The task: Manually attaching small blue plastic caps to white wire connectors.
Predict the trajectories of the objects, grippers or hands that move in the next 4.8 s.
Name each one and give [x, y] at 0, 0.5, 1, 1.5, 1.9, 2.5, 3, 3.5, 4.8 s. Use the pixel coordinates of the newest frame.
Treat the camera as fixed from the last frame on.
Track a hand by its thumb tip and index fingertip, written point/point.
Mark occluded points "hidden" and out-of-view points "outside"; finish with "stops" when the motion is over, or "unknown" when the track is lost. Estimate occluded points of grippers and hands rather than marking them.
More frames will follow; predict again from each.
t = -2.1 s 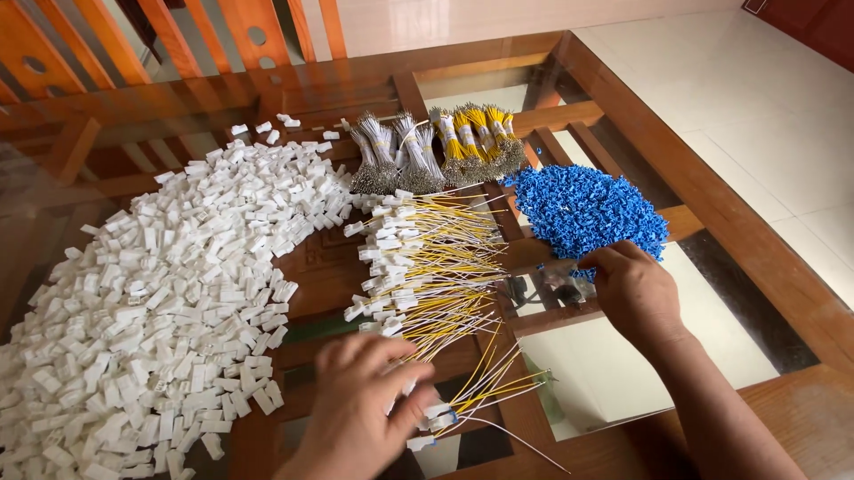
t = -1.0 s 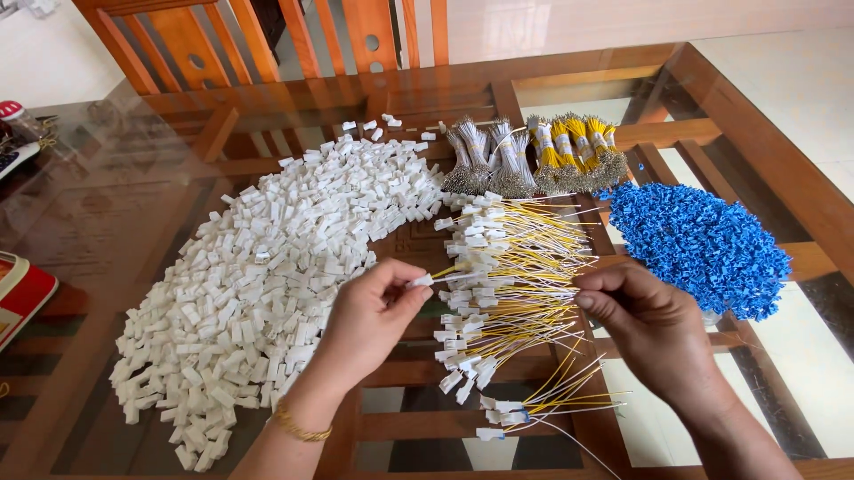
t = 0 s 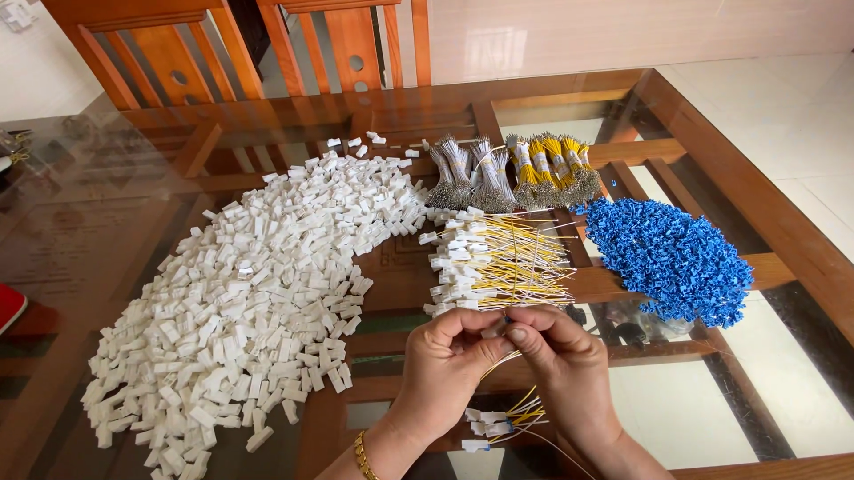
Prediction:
white connector with yellow and white wires: [494, 329] [485, 319] [512, 419] hidden hidden hidden hidden hidden hidden
white connector with yellow and white wires: hidden hidden hidden hidden [442, 269] [450, 280] [507, 324] [501, 323] [501, 381]
small blue plastic cap: hidden hidden hidden hidden hidden [568, 310] hidden hidden [513, 381]
left hand: [512, 346]/[506, 329] [495, 334]/[494, 313] [523, 440]/[519, 403] [452, 319]/[452, 313] [446, 277]/[444, 259] [450, 297]/[453, 267] [513, 343]/[515, 324] [504, 340]/[506, 321] [455, 270]/[455, 255]
right hand: [511, 337]/[507, 319] [504, 336]/[490, 315] [667, 322]/[657, 308] [657, 297]/[667, 293] [661, 288]/[660, 283] [570, 329]/[563, 310] [517, 334]/[507, 313] [513, 342]/[502, 313] [650, 303]/[657, 303]

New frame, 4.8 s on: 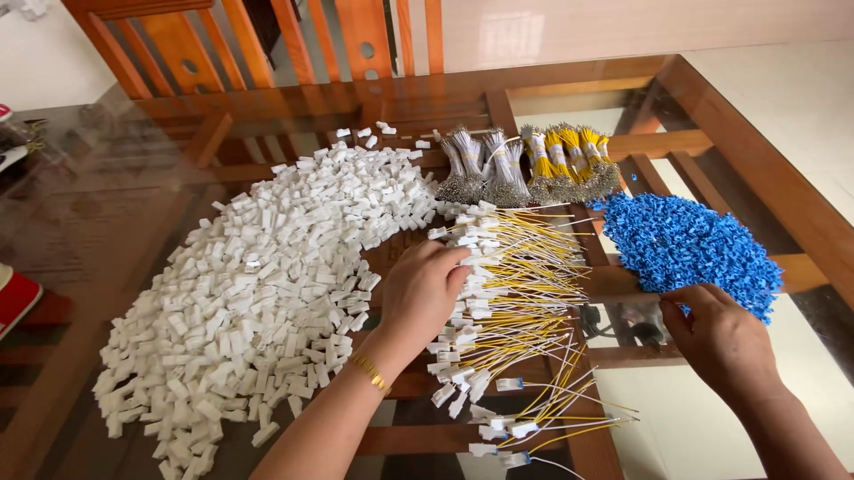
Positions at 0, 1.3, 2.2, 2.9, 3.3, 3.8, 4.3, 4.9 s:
white connector with yellow and white wires: [468, 260] [517, 309] [514, 315] hidden hidden hidden hidden hidden
bunch of blue-capped wired connectors: [523, 427] [523, 427] [523, 427] [513, 426] [496, 459] [512, 457] stops
left hand: [465, 268]/[465, 252] [522, 331]/[525, 313] [520, 332]/[521, 320] [476, 390]/[476, 360] [483, 349]/[481, 336] [491, 316]/[485, 309] [478, 306]/[482, 292] [468, 304]/[475, 285]
right hand: [669, 306]/[677, 306] [539, 314]/[533, 300] [531, 339]/[520, 308] [536, 438]/[525, 402] [517, 472]/[505, 433] [669, 299]/[669, 287] [643, 274]/[646, 274] [663, 280]/[644, 274]

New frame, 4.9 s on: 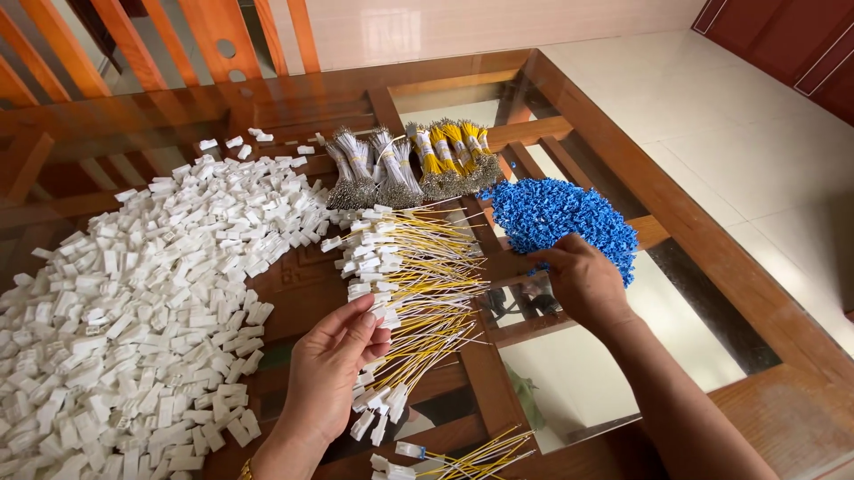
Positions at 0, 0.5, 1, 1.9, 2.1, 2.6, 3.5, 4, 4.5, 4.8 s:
white connector with yellow and white wires: [382, 312] [391, 311] [393, 319] [412, 342] [409, 341] [398, 329] hidden hidden hidden hidden
white connector with yellow and white wires: hidden hidden hidden hidden hidden hidden hidden [379, 316] [383, 290] [418, 322]
left hand: [369, 324]/[375, 302] [383, 324]/[389, 304] [386, 330]/[389, 317] [414, 358]/[416, 334] [412, 357]/[413, 335] [400, 341]/[407, 323] [365, 367]/[364, 364] [373, 322]/[370, 316] [371, 300]/[381, 292] [414, 343]/[410, 320]
right hand: [549, 260]/[533, 258] [530, 273]/[538, 272] [502, 307]/[503, 303] [439, 339]/[434, 323] [436, 338]/[431, 321] [414, 350]/[399, 319] [531, 275]/[540, 275] [528, 280]/[530, 268] [486, 310]/[484, 302] [439, 317]/[432, 303]

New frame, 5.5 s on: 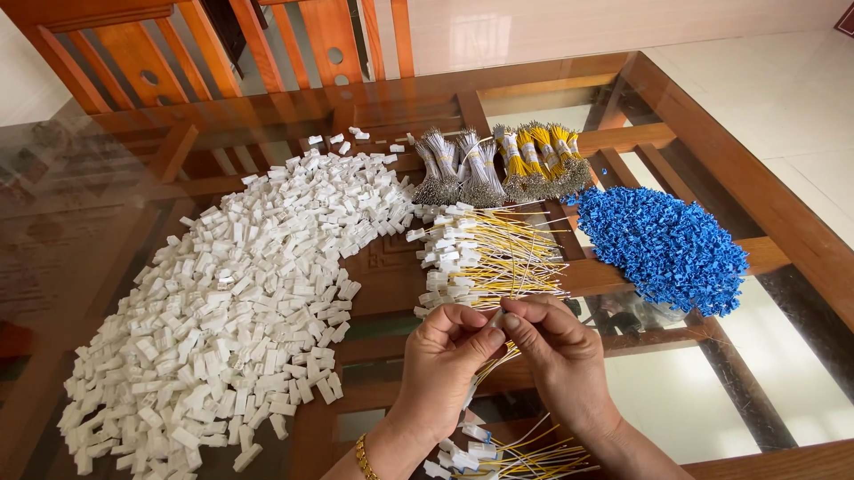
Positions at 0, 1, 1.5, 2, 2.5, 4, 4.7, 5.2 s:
white connector with yellow and white wires: [496, 319] [495, 336] hidden hidden hidden hidden hidden hidden
white connector with yellow and white wires: hidden hidden hidden hidden [458, 270] [493, 326] [489, 391] [486, 410]
small blue plastic cap: hidden hidden hidden hidden [604, 296] [500, 322] [498, 393] [499, 409]
left hand: [496, 339]/[485, 328] [496, 351]/[504, 327] [495, 394]/[492, 390] [474, 291]/[468, 281] [463, 283]/[473, 269] [500, 339]/[508, 320] [495, 400]/[500, 377] [456, 326]/[457, 315]
right hand: [509, 325]/[500, 309] [575, 281]/[574, 248] [635, 289]/[649, 295] [663, 283]/[672, 280] [621, 310]/[610, 294] [506, 342]/[496, 319] [641, 283]/[643, 277] [640, 278]/[646, 276]

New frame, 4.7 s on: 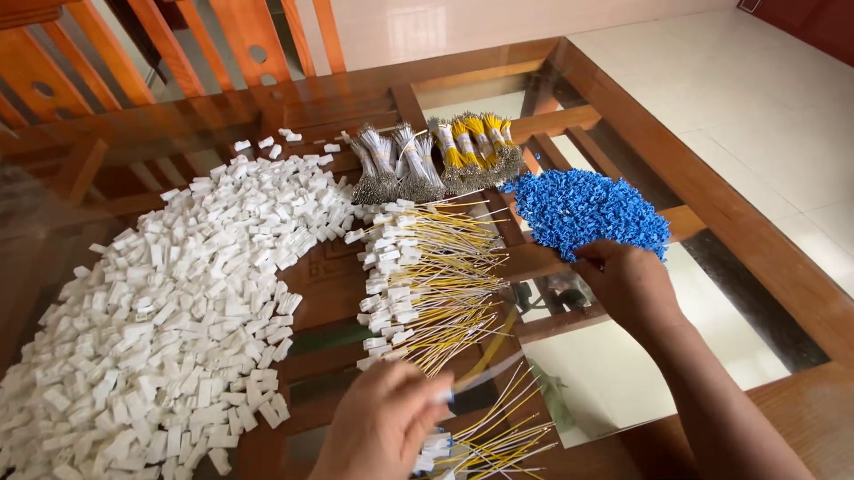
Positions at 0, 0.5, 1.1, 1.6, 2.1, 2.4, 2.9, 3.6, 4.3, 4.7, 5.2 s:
white connector with yellow and white wires: [442, 396] [442, 415] [442, 415] [442, 415] [442, 415] [442, 415] [442, 415] hidden hidden hidden hidden
white connector with yellow and white wires: hidden hidden [384, 352] [376, 356] [367, 359] [428, 373] [422, 365] [444, 421] stops
white connector with yellow and white wires: hidden hidden hidden hidden hidden hidden hidden hidden [401, 335] [401, 319] [426, 328]
left hand: [444, 407]/[447, 382] [400, 335]/[400, 323] [384, 363]/[381, 355] [364, 369]/[357, 357] [353, 388]/[365, 356] [423, 405]/[426, 392] [417, 388]/[422, 363] [406, 375]/[404, 379] [401, 350]/[401, 336] [400, 337]/[404, 318] [436, 347]/[428, 339]
right hand: [580, 268]/[581, 262] [580, 262]/[587, 259] [578, 273]/[589, 274] [563, 287]/[563, 273] [474, 391]/[467, 376] [437, 383]/[426, 371] [430, 395]/[411, 365] [568, 271]/[584, 275] [458, 312]/[459, 285] [430, 336]/[420, 325] [441, 325]/[431, 317]

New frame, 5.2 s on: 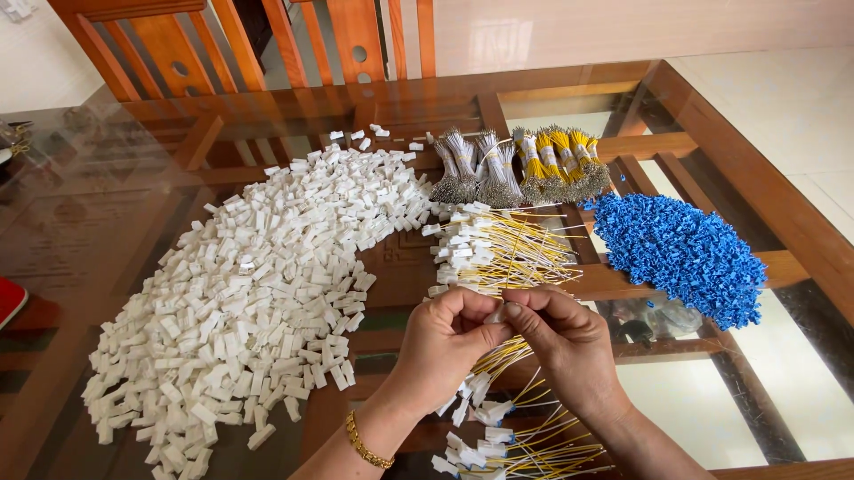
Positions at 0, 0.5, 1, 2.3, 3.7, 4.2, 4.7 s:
white connector with yellow and white wires: [495, 315] [495, 309] [499, 404] [492, 411] hidden hidden hidden
white connector with yellow and white wires: hidden hidden hidden [431, 330] [496, 382] [499, 402] [499, 402]
left hand: [507, 332]/[502, 323] [501, 324]/[501, 305] [505, 420]/[510, 398] [434, 334]/[430, 330] [504, 392]/[511, 374] [433, 332]/[433, 309] [436, 326]/[438, 313]
right hand: [513, 314]/[504, 304] [511, 326]/[495, 301] [648, 300]/[651, 302] [582, 314]/[573, 291] [642, 280]/[647, 251] [635, 287]/[643, 283] [644, 282]/[665, 294]

